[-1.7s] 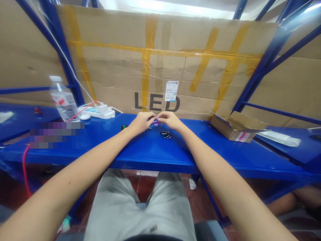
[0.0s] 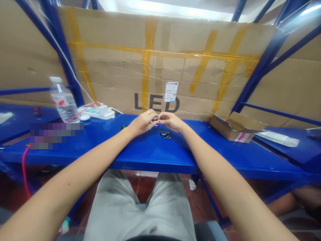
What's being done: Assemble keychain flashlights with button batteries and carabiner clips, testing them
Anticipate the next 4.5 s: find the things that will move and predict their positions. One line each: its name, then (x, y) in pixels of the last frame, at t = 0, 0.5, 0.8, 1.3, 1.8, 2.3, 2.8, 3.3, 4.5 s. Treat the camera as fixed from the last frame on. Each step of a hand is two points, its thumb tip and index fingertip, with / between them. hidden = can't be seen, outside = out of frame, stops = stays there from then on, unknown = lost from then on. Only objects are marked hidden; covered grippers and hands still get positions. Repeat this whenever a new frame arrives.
left hand: (157, 121)/(158, 120) (156, 122)/(156, 121) (155, 120)/(156, 121) (156, 125)/(156, 122) (159, 134)/(161, 132) (158, 136)/(160, 136) (160, 121)/(159, 120) (160, 122)/(160, 121) (157, 122)/(157, 122)

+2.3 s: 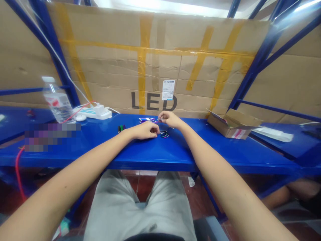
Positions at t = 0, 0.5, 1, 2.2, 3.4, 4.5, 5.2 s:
left hand: (156, 135)/(158, 135) (157, 120)/(157, 119) (158, 121)/(158, 120) (155, 121)/(155, 121) (159, 120)/(158, 118) (154, 120)/(153, 121) (144, 129)/(144, 130)

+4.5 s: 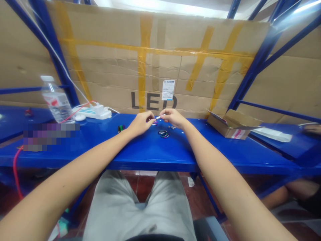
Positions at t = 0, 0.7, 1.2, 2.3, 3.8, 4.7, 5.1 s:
left hand: (154, 121)/(153, 121) (144, 129)/(144, 130) (154, 117)/(155, 117) (154, 117)/(156, 117) (154, 120)/(155, 119) (154, 117)/(153, 117) (155, 119)/(152, 118)

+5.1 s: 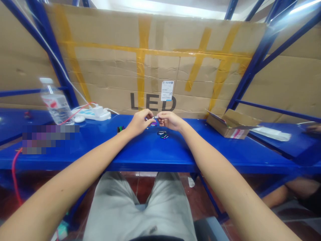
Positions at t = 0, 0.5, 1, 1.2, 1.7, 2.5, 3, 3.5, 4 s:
small silver keychain flashlight: (156, 117) (156, 118) (156, 118) (157, 120) (158, 118) (152, 126) (154, 126) stops
left hand: (154, 120)/(151, 119) (154, 120)/(152, 119) (155, 120)/(153, 119) (156, 120)/(154, 120) (156, 120)/(158, 121) (148, 127)/(148, 129) (147, 127)/(148, 128) (156, 126)/(155, 127) (154, 126)/(155, 125)
right hand: (157, 117)/(160, 117) (156, 117)/(159, 117) (156, 120)/(158, 118) (157, 120)/(158, 118) (158, 122)/(158, 118) (153, 131)/(151, 128) (158, 129)/(154, 128) (156, 129)/(155, 127) (155, 130)/(154, 126)

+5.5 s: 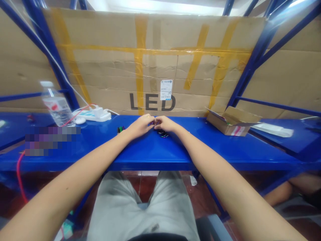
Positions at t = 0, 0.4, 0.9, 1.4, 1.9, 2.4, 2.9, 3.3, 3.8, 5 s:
small silver keychain flashlight: (154, 123) (153, 123) (152, 123) (152, 120) (150, 118) (150, 119) (151, 121) (152, 120) stops
left hand: (154, 124)/(155, 125) (153, 124)/(154, 123) (155, 127)/(154, 124) (153, 121)/(150, 120) (151, 119)/(151, 118) (153, 121)/(151, 121) (154, 123)/(154, 122) (154, 122)/(153, 123) (151, 119)/(151, 124) (152, 120)/(153, 123)
right hand: (155, 128)/(155, 125) (154, 129)/(154, 124) (153, 126)/(153, 121) (156, 116)/(157, 119) (177, 127)/(174, 126) (173, 127)/(171, 126) (158, 115)/(158, 116) (157, 117)/(156, 119) (155, 119)/(155, 119) (156, 121)/(158, 123)

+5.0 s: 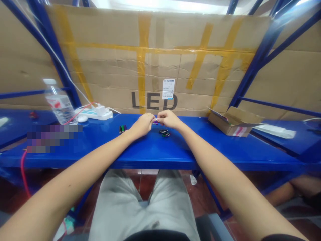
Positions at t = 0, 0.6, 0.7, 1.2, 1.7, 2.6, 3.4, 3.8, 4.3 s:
small silver keychain flashlight: (155, 120) (154, 117) (150, 118) (150, 119) (151, 120) (149, 121) (149, 121) (149, 118) (152, 118)
silver carabiner clip: hidden hidden (162, 130) (162, 130) (163, 129) (154, 125) (152, 126) (157, 121) (157, 119)
left hand: (154, 119)/(155, 122) (152, 116)/(153, 119) (151, 116)/(151, 119) (151, 119)/(152, 121) (153, 121)/(153, 123) (150, 122)/(150, 120) (150, 126)/(152, 127) (147, 120)/(150, 117) (151, 112)/(149, 110)
right hand: (158, 120)/(160, 122) (160, 119)/(160, 121) (163, 122)/(161, 122) (167, 132)/(164, 131) (168, 128)/(163, 126) (159, 125)/(153, 124) (157, 125)/(153, 128) (159, 121)/(156, 120) (155, 120)/(153, 118)

